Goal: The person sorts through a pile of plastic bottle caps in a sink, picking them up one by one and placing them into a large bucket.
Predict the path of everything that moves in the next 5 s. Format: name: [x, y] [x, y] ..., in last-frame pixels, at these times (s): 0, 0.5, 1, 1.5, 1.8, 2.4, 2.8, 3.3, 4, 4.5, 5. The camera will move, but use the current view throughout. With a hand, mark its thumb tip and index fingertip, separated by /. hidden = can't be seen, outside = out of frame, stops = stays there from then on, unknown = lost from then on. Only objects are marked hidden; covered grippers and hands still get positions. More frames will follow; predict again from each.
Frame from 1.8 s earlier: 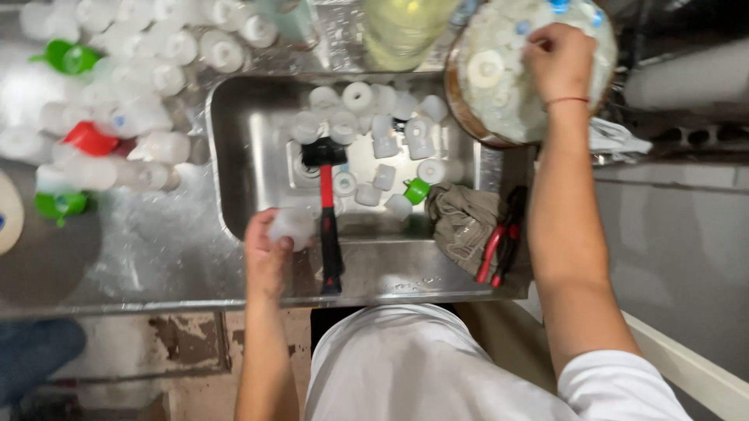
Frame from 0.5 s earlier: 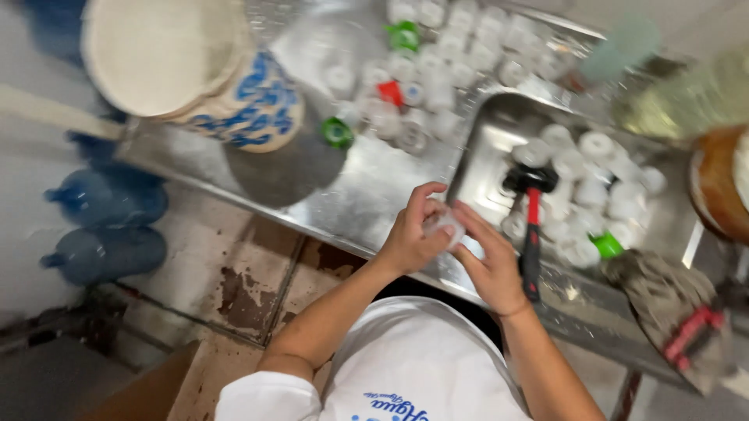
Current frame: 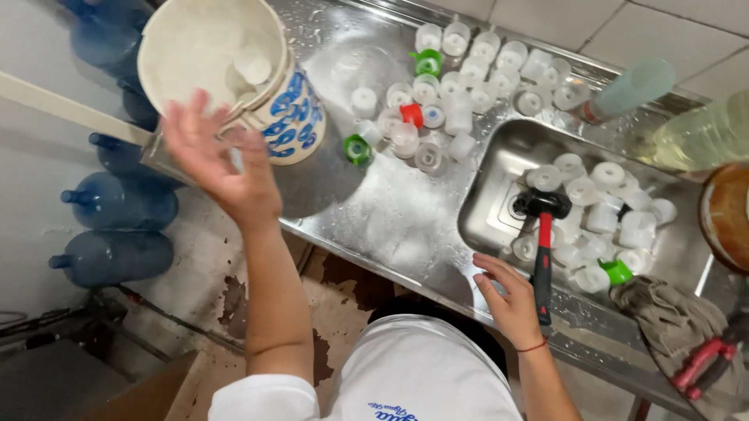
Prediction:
white plastic cap: [582, 192] [582, 192] [580, 191] [570, 252] [574, 252] [505, 253] [389, 178] hidden hidden hidden hidden
white plastic cap: [544, 179] [544, 179] [544, 179] [544, 179] [544, 179] [544, 179] [544, 179] [544, 179] [535, 171] [542, 249] [575, 257]
left hand: [255, 133]/[183, 108] [541, 237]/[542, 224] [569, 209]/[571, 179] [556, 250]/[560, 239] [554, 233]/[568, 253] [501, 242]/[504, 254] [399, 195]/[385, 166] [389, 132]/[373, 116] [520, 180]/[534, 162] [544, 254]/[527, 227] [562, 237]/[577, 257]
right hand: [478, 277]/[474, 264] [553, 315]/[551, 301] [743, 286]/[745, 275] outside [615, 277]/[625, 267] [504, 258]/[508, 233] [472, 263]/[474, 237] [524, 291]/[521, 279] outside outside [584, 277]/[590, 267]

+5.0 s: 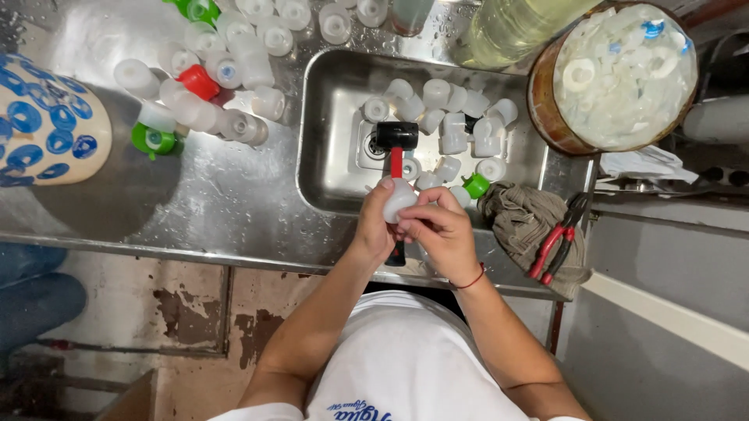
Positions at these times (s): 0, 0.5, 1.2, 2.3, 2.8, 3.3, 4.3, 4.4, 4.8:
white plastic cap: [398, 200] [326, 226] [267, 226] hidden hidden hidden hidden hidden hidden
white plastic cap: [376, 110] [376, 110] [376, 110] [371, 106] [371, 176] [396, 183] [339, 170] [330, 125] [283, 41]
small blue plug: hidden hidden hidden hidden hidden hidden [438, 242] [443, 252] [475, 272]
left hand: [386, 181]/[411, 195] [326, 197]/[344, 208] [262, 210]/[287, 190] [364, 131]/[372, 114] [353, 171]/[366, 174] [373, 163]/[400, 174] [349, 179]/[338, 157] [341, 138]/[327, 114] [320, 86]/[304, 65]
right hand: [406, 219]/[408, 208] [320, 237]/[317, 199] [263, 232]/[255, 213] [495, 243]/[491, 232] [612, 61]/[616, 41] [523, 141]/[525, 131] [438, 245]/[443, 247] [444, 257]/[450, 258] [475, 274]/[480, 275]

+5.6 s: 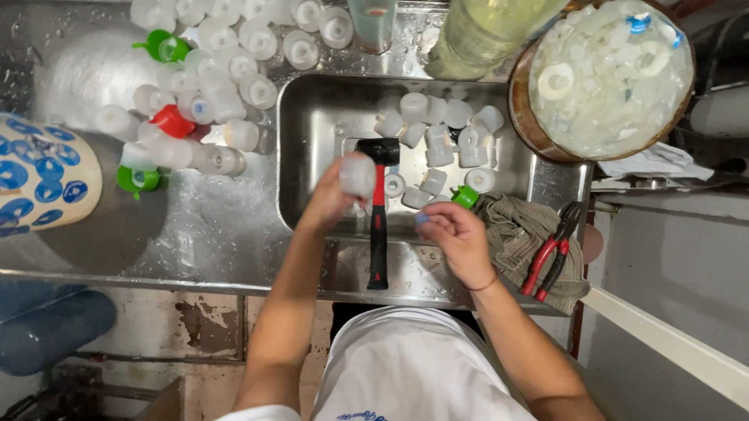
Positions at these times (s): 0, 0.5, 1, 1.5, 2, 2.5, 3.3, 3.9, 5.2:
white plastic cap: [357, 175] [320, 257] [254, 278] outside hidden hidden hidden hidden hidden
white plastic cap: hidden hidden hidden hidden hidden [371, 141] [386, 221] [300, 248] hidden
small blue plug: [423, 219] [329, 260] [122, 254] outside hidden hidden hidden hidden hidden
left hand: [349, 166]/[364, 159] [318, 226]/[339, 206] [250, 247]/[251, 211] outside [392, 173]/[389, 149] [370, 148]/[375, 147] [366, 202]/[385, 217] [302, 223]/[322, 232] [367, 158]/[367, 145]
right hand: [426, 224]/[428, 207] [318, 266]/[316, 227] [257, 280]/[249, 252] [343, 278]/[341, 261] [397, 290]/[394, 275] [584, 145]/[585, 132] [390, 243]/[404, 235] [281, 265]/[282, 239] [407, 287]/[400, 279]

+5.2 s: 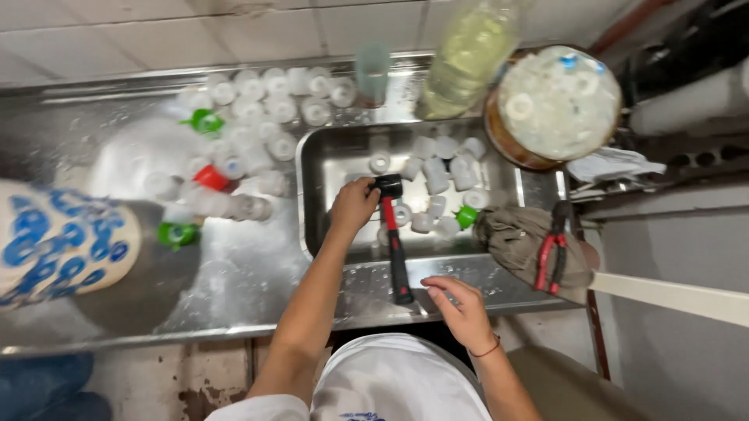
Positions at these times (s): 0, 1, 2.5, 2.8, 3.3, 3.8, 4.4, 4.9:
white plastic cap: hidden [385, 221] [314, 268] [251, 301] [312, 286] [334, 278] [337, 265] [353, 285]
left hand: [375, 191]/[373, 182] [365, 222]/[389, 228] [312, 265]/[319, 268] [276, 306]/[243, 293] [324, 306]/[298, 281] [344, 296]/[324, 272] [341, 281]/[360, 275] [367, 296]/[354, 274]
right hand: [433, 291]/[425, 286] [549, 92]/[547, 82] [311, 276]/[305, 253] [314, 273]/[306, 248] [337, 285]/[323, 254] [357, 279]/[337, 251] [356, 242]/[327, 248] [552, 156]/[554, 151]

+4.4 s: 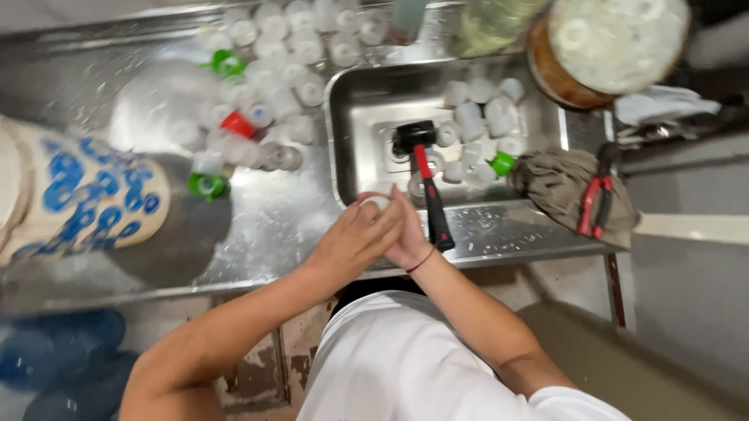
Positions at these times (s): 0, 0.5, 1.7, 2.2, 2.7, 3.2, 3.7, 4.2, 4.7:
white plastic cap: [376, 207] [392, 229] [438, 191] [395, 205] [351, 221] [331, 221] [120, 246] hidden hidden
white plastic cap: [447, 134] [447, 134] [447, 134] [447, 134] [447, 134] [447, 134] [447, 134] [447, 134] [433, 143]
small clear plug: hidden hidden [492, 160] [440, 182] [387, 203] [333, 226] hidden hidden hidden
left hand: [385, 220]/[405, 213] [407, 238]/[391, 218] [419, 182]/[441, 190] [398, 189]/[407, 208] [353, 205]/[364, 221] [312, 203]/[348, 212] [128, 241]/[93, 238] [327, 173]/[318, 166] [441, 154]/[431, 157]
right hand: [392, 186]/[362, 193] [605, 84]/[607, 79] [501, 154]/[496, 141] [401, 210]/[392, 183] [353, 224]/[342, 201] [338, 235]/[335, 196] [409, 221]/[406, 230] [480, 246]/[475, 259] [572, 180]/[560, 189]

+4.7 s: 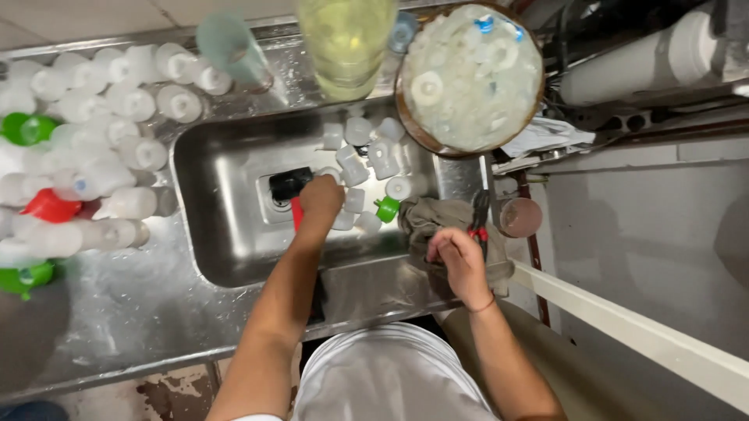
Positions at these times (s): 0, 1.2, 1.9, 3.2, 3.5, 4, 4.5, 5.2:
white plastic cap: [328, 178] [245, 282] [240, 298] [33, 396] outside hidden hidden hidden
white plastic cap: [332, 136] [332, 136] [332, 136] [332, 136] [332, 136] [332, 136] [317, 145] [277, 252]
left hand: [340, 186]/[331, 189] [216, 267]/[263, 256] [216, 278]/[255, 271] [37, 367]/[55, 358] outside [308, 187]/[314, 165] [327, 160]/[307, 129] [258, 252]/[286, 236]
right hand: [440, 239]/[429, 248] [489, 63]/[489, 67] [429, 101]/[424, 90] [110, 373]/[86, 340] [263, 313]/[256, 300] [372, 315]/[366, 306] [478, 126]/[475, 116] [397, 157]/[395, 160]

